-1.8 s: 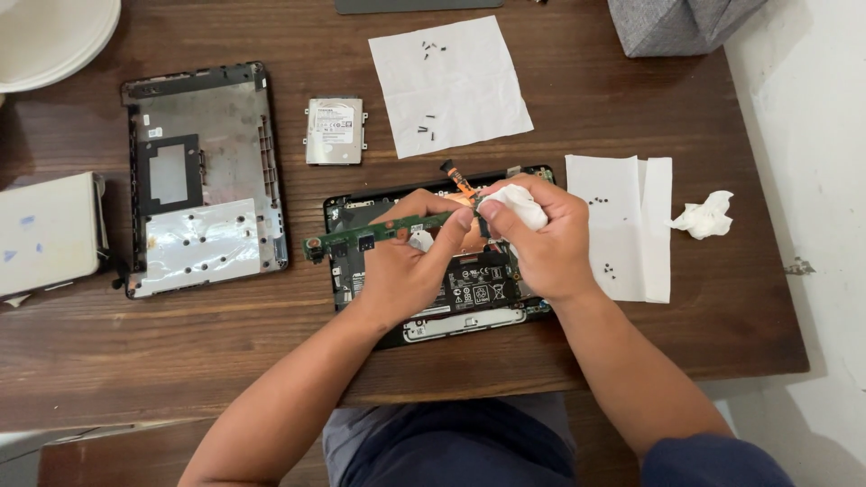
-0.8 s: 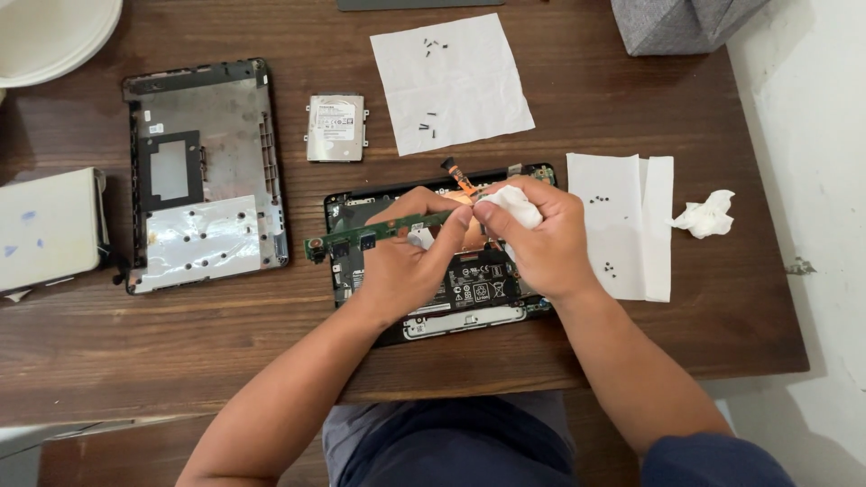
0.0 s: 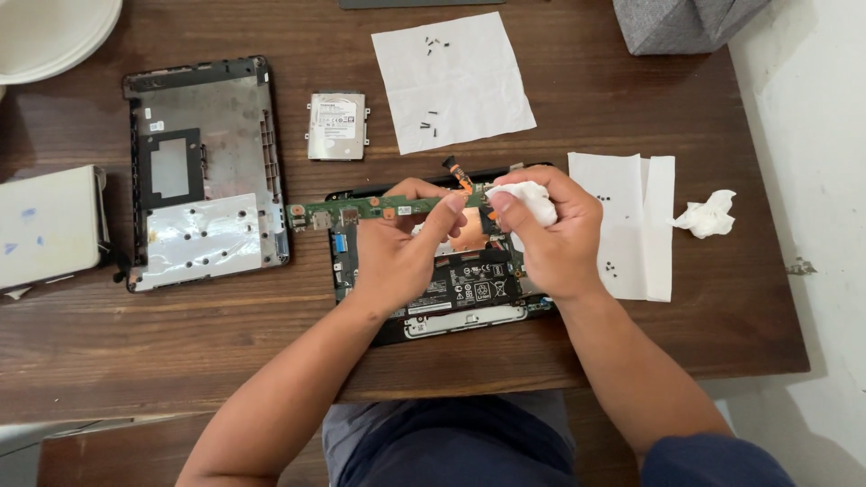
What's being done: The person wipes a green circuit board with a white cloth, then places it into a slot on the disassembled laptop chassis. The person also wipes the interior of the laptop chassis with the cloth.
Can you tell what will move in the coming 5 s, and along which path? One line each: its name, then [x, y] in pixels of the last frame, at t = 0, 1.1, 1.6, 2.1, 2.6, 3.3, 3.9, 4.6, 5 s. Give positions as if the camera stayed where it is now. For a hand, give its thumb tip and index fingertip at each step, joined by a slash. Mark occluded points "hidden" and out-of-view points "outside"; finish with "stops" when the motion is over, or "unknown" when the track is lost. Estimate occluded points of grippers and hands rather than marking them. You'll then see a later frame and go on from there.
narrow green circuit board: [386, 208] [396, 228] [407, 246] [389, 209] [389, 216] [389, 213] [389, 211] [397, 213] [397, 218]
white wiping cloth: [528, 203] [514, 214] [524, 198] [523, 203] [518, 206] stops
left hand: [458, 200]/[459, 212] [473, 204]/[472, 221] [481, 214]/[483, 229] [457, 203]/[460, 213] [462, 203]/[463, 214] [461, 206]/[462, 222] [466, 204]/[464, 219] [470, 218]/[471, 228] [472, 216]/[471, 229]
right hand: [496, 194]/[497, 182] [493, 206]/[479, 194] [504, 194]/[495, 189] [500, 186]/[494, 177] [492, 196]/[488, 192] [490, 201]/[481, 214] [498, 197]/[484, 197] [497, 208]/[491, 203] [500, 207]/[487, 207]

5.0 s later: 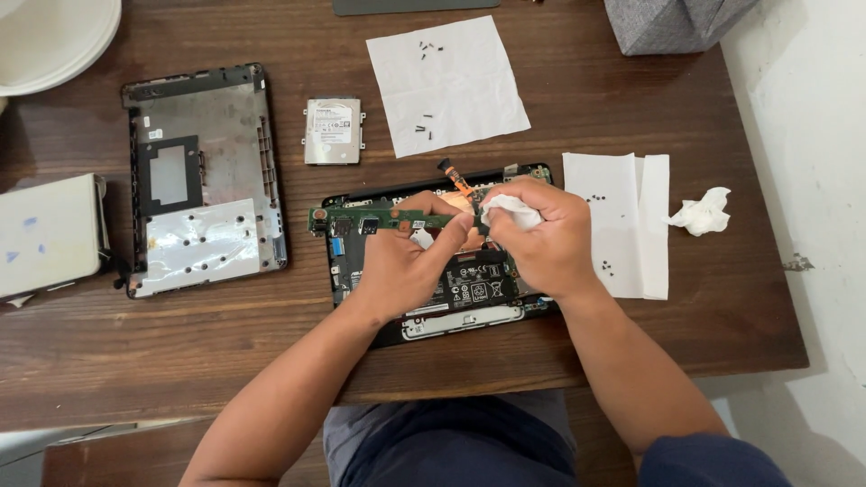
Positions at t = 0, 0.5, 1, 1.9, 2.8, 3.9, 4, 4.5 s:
narrow green circuit board: [392, 221] [391, 220] [389, 216] [389, 217] [388, 216] [385, 224] [385, 226] [408, 254]
right hand: [494, 208]/[482, 208] [493, 207]/[484, 205] [493, 204]/[482, 200] [492, 205]/[483, 201] [495, 204]/[485, 201] [487, 195]/[485, 180] [484, 198]/[481, 187] [487, 199]/[483, 191]

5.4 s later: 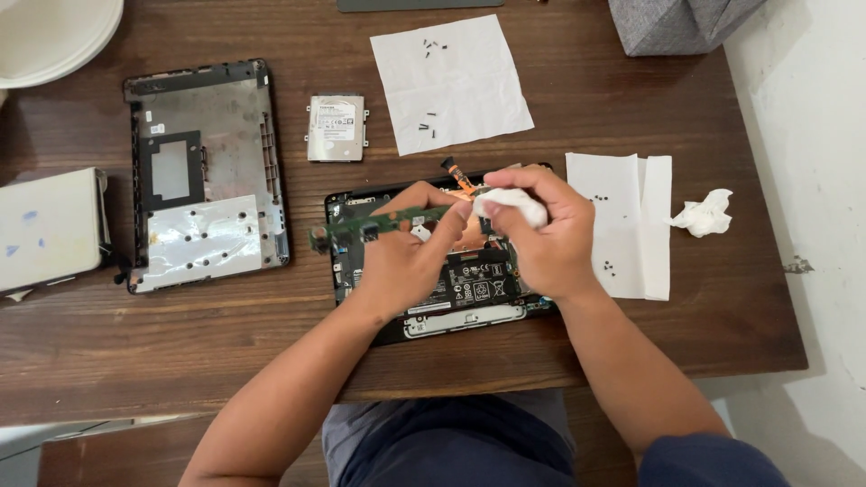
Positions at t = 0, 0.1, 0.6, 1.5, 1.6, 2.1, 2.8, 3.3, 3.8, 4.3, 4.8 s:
narrow green circuit board: [390, 222] [403, 235] [439, 268] [412, 139] [407, 137] [433, 136] [437, 136] [433, 134] [431, 133] [431, 131] [443, 134]
white wiping cloth: [516, 206] [512, 209] [506, 213] [502, 210] [507, 202] [501, 216] [504, 214] [508, 207] [508, 209] [509, 215] [500, 221]
left hand: [464, 199]/[462, 213] [472, 203]/[472, 218] [473, 217]/[471, 228] [445, 191]/[447, 214] [441, 185]/[444, 208] [448, 193]/[447, 213] [458, 199]/[454, 221] [456, 197]/[453, 219] [454, 195]/[452, 217] [455, 195]/[453, 214] [462, 202]/[456, 221]
right hand: [489, 201]/[488, 182] [489, 200]/[478, 186] [494, 206]/[475, 197] [482, 206]/[472, 211] [489, 199]/[478, 196] [468, 216]/[459, 220] [486, 209]/[479, 215] [474, 207]/[474, 208] [472, 209]/[469, 211] [481, 211]/[471, 206] [480, 212]/[466, 210]

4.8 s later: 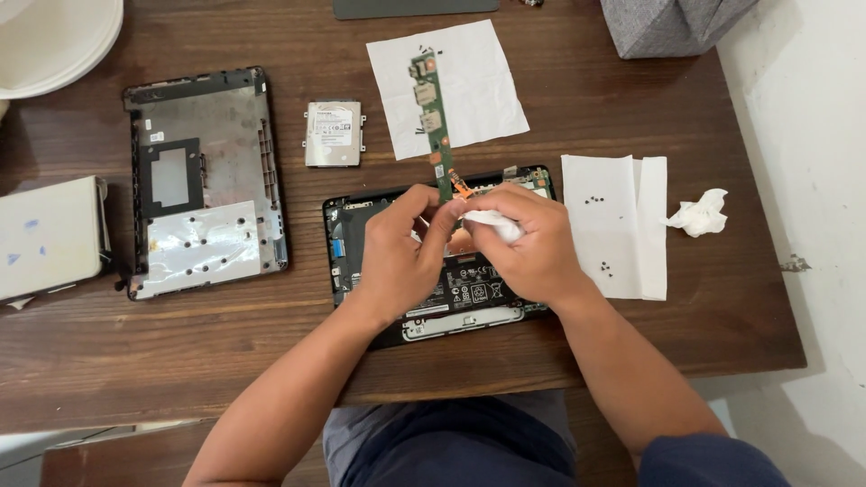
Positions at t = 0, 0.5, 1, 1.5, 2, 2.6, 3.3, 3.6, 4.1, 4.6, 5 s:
narrow green circuit board: [437, 138] [439, 137] [429, 139] [431, 138] [430, 139] [431, 131] [501, 165] [505, 170] [497, 166] [351, 92] [368, 132]
white wiping cloth: [494, 223] [494, 221] [493, 217] [496, 220] [496, 219] [519, 202] [522, 196] [529, 194] [525, 197] [589, 166] [496, 209]
left hand: [457, 205]/[451, 223] [459, 206]/[453, 222] [452, 201]/[449, 221] [454, 202]/[452, 218] [455, 203]/[453, 221] [436, 187]/[453, 187] [481, 230]/[478, 227] [481, 234]/[478, 231] [477, 228]/[474, 229] [360, 144]/[380, 144] [377, 163]/[387, 151]
right hand: [475, 214]/[460, 213] [468, 223]/[455, 228] [457, 221]/[448, 219] [457, 224]/[453, 220] [462, 221]/[451, 223] [496, 192]/[495, 171] [492, 188]/[501, 176] [501, 179]/[499, 187] [492, 194]/[497, 183] [572, 145]/[568, 140] [460, 213]/[481, 198]

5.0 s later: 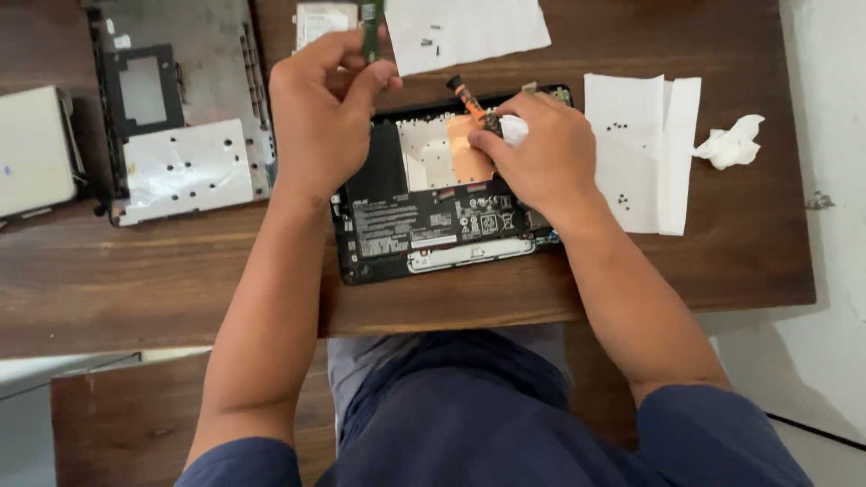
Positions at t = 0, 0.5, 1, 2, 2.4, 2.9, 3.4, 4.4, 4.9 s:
narrow green circuit board: [372, 20] [412, 54] [430, 63] [449, 90] [424, 54] [391, 44] [389, 38] [443, 119] [455, 82]
white wiping cloth: [513, 130] [559, 95] [587, 102] [631, 78] [616, 118] [673, 105] [685, 107] [551, 110] [576, 95]
orange and black screwdriver: [476, 110] [532, 86] [562, 89] [593, 79] [615, 76] [650, 110] [662, 119] [645, 116] [645, 116]
left hand: [383, 62]/[395, 46] [398, 96]/[406, 88] [415, 106]/[396, 125] [414, 96]/[424, 125] [403, 75]/[415, 96] [372, 57]/[390, 80] [372, 52]/[388, 78] [418, 118]/[419, 144] [354, 53]/[384, 70]
right hand: [473, 134]/[497, 118] [525, 89]/[526, 101] [552, 81]/[566, 91] [586, 65]/[601, 70] [607, 52]/[619, 69] [620, 129]/[672, 132] [633, 134]/[702, 106] [515, 96]/[515, 65] [532, 79]/[534, 69]

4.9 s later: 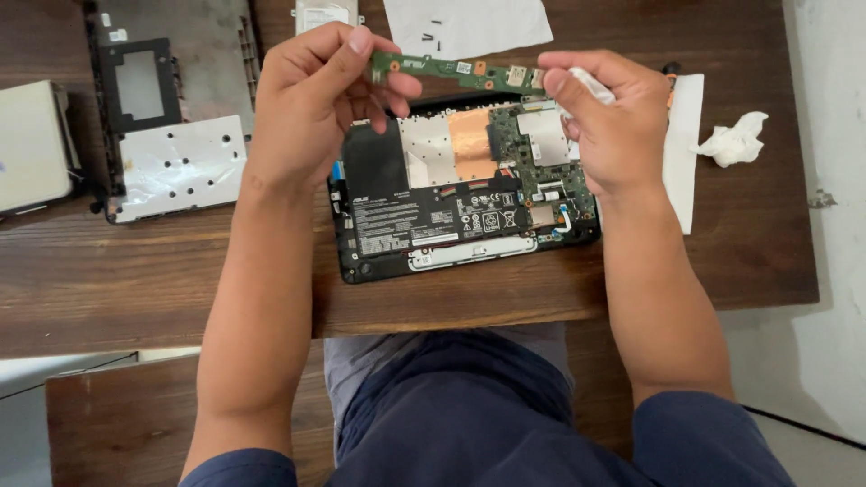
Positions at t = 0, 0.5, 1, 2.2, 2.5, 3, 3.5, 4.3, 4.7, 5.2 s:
narrow green circuit board: [467, 72] [436, 58] [392, 77] [306, 155] [303, 162] [339, 159] [358, 145] [337, 141] [400, 171] [401, 179]
white wiping cloth: [590, 85] [569, 104] [517, 137] [482, 140] [473, 151] [430, 148] [430, 148] [454, 154] [420, 167] [421, 148]
left hand: [366, 39]/[396, 58] [331, 9]/[350, 36] [353, 24]/[379, 39] [290, 128]/[287, 103] [288, 129]/[270, 94] [320, 143]/[311, 129] [332, 155]/[338, 136] [329, 141]/[330, 127] [400, 174]/[401, 161] [400, 185]/[401, 167]
right hand: [545, 69]/[546, 60] [522, 99]/[527, 76] [468, 137]/[469, 122] [462, 134]/[441, 130] [442, 151]/[437, 139] [376, 215]/[370, 184] [385, 207]/[404, 188] [448, 182]/[439, 157] [435, 155]/[421, 148] [439, 157]/[421, 166]

